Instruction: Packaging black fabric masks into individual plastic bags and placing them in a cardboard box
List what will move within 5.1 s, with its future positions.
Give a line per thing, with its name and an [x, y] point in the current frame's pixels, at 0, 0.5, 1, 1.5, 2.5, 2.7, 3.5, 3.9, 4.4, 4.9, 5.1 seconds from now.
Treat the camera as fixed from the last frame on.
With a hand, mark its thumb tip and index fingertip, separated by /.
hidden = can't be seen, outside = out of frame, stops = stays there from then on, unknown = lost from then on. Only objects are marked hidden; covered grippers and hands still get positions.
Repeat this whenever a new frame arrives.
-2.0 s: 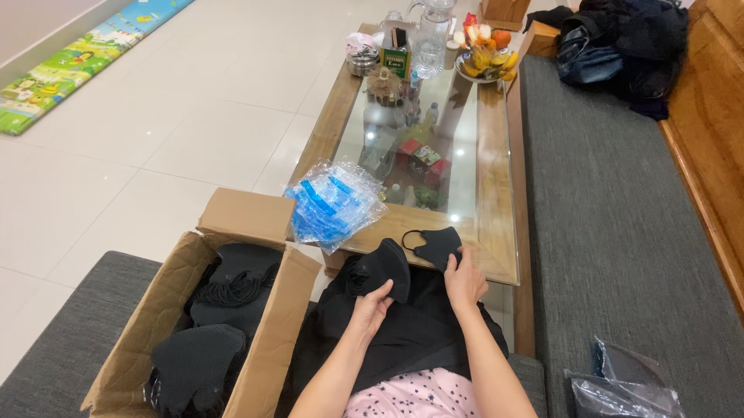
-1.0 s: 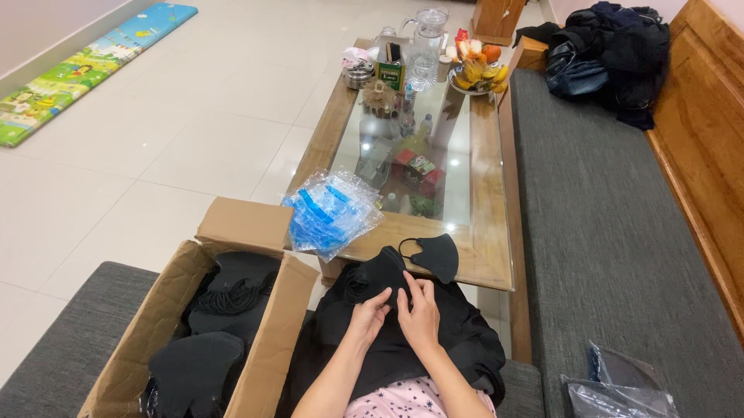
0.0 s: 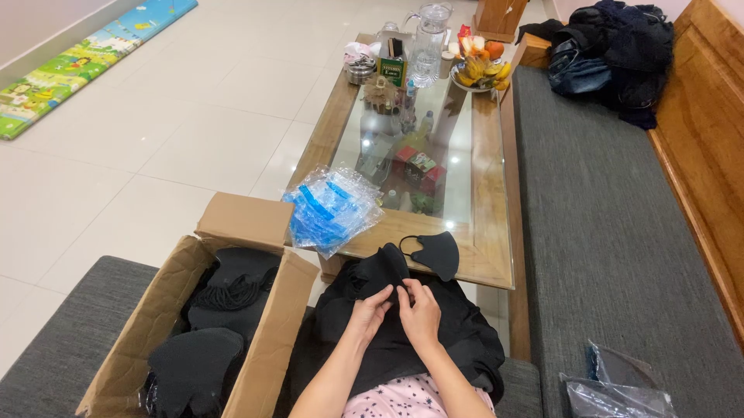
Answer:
black fabric mask: [386, 267] [386, 271] [435, 249] stops
right hand: [400, 289]/[401, 283] [406, 280]/[407, 275] [444, 264]/[449, 264] [450, 266]/[464, 261] [414, 273]/[419, 264] [402, 284]/[407, 266] [404, 283]/[408, 264] [405, 282]/[407, 264] [405, 285]/[408, 265] [403, 285]/[405, 280] [410, 280]/[411, 275]

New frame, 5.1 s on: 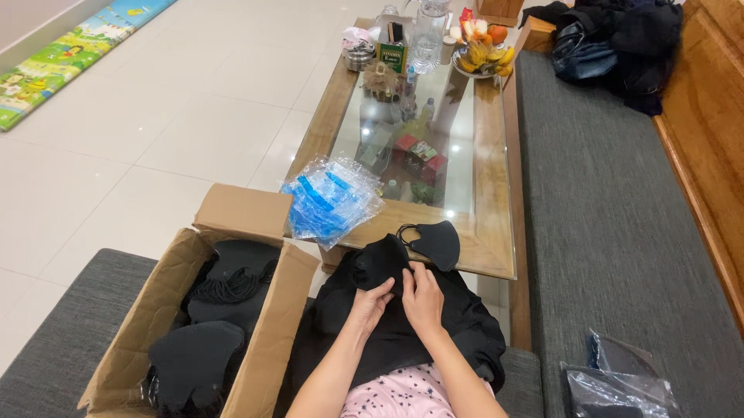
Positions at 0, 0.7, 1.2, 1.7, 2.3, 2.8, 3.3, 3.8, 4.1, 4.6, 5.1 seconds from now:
black fabric mask: [382, 260] [434, 244] [435, 244] [436, 244] [436, 244] [436, 244] [436, 244] hidden hidden hidden hidden
black fabric mask: hidden hidden hidden hidden hidden [385, 259] [385, 262] [435, 241] stops
right hand: [406, 271]/[408, 266] [448, 253]/[455, 250] [446, 254]/[455, 247] [396, 275]/[411, 253] [399, 278]/[406, 251] [397, 277]/[396, 271] [407, 267]/[408, 261] [445, 252]/[450, 249] [445, 253]/[455, 246] [445, 253]/[450, 244] [398, 278]/[407, 256]

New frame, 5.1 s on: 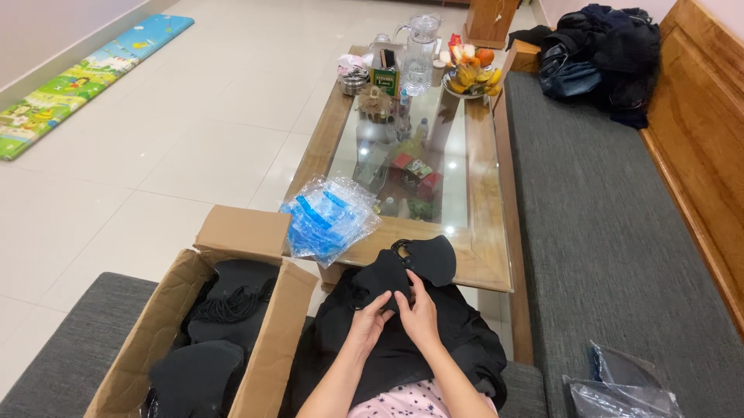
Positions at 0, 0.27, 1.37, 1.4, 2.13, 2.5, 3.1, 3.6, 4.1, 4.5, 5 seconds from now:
black fabric mask: hidden hidden hidden hidden hidden hidden hidden hidden [374, 282] [374, 280] [428, 257]
left hand: [391, 295]/[387, 290] [391, 295]/[385, 285] [390, 294]/[384, 287] [390, 294]/[384, 286] [389, 295]/[377, 284] [387, 297]/[377, 285] [387, 297]/[376, 283] [392, 302]/[379, 286] [390, 299]/[378, 284] [391, 299]/[375, 284] [384, 300]/[371, 286]
right hand: [397, 293]/[406, 270] [400, 293]/[408, 268] [400, 293]/[401, 271] [400, 293]/[401, 271] [398, 290]/[396, 291] [397, 289]/[395, 294] [393, 286]/[395, 277] [385, 271]/[381, 259] [387, 277]/[388, 272] [398, 285]/[398, 280] [441, 264]/[444, 263]

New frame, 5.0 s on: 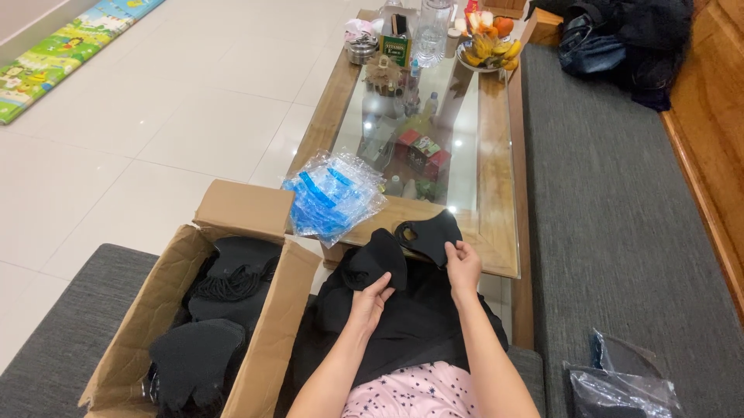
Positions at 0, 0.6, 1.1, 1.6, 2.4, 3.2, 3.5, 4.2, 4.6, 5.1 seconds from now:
black fabric mask: hidden hidden hidden hidden [380, 263] [386, 259] [434, 234] [437, 240] stops
left hand: [389, 276]/[376, 262] [392, 277]/[376, 261] [394, 275]/[380, 261] [397, 274]/[383, 261] [401, 277]/[380, 260] [397, 276]/[380, 260] [391, 276]/[378, 262] [396, 277]/[380, 263] [394, 274]/[382, 261] [398, 277]/[391, 264]
right hand: [448, 243]/[451, 242] [448, 248]/[459, 239] [413, 257]/[421, 245] [397, 263]/[411, 237] [390, 250]/[396, 250] [411, 256]/[412, 251] [445, 244]/[446, 245] [450, 250]/[460, 240] [440, 250]/[448, 240] [402, 270]/[414, 249]

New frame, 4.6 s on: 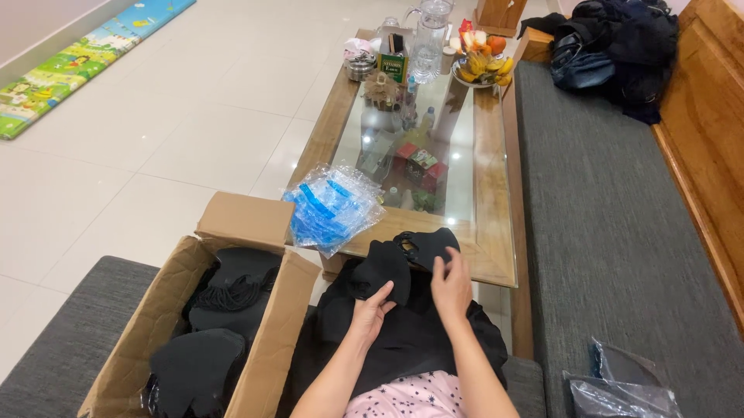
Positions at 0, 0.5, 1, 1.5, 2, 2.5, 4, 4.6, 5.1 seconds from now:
black fabric mask: hidden hidden hidden [378, 275] [381, 269] [433, 246] [440, 249] stops
right hand: [438, 260]/[446, 250] [400, 280]/[412, 260] [395, 263]/[399, 239] [392, 263]/[395, 261] [402, 278]/[401, 274] [444, 262]/[446, 260] [426, 267]/[434, 257] [405, 280]/[415, 259] [395, 262]/[397, 239]

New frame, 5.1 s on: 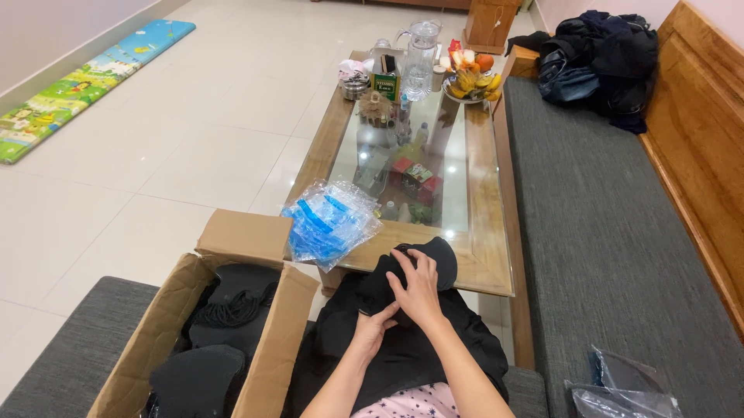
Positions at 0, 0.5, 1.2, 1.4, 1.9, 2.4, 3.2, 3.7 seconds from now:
black fabric mask: hidden [380, 286] [381, 279] [384, 285] [430, 260] stops
right hand: [391, 274]/[392, 252] [390, 275]/[394, 271] [402, 291]/[400, 286] [410, 285]/[407, 279] [444, 275]/[447, 273] [438, 276]/[447, 263] [406, 285]/[416, 267] [401, 293]/[409, 271]

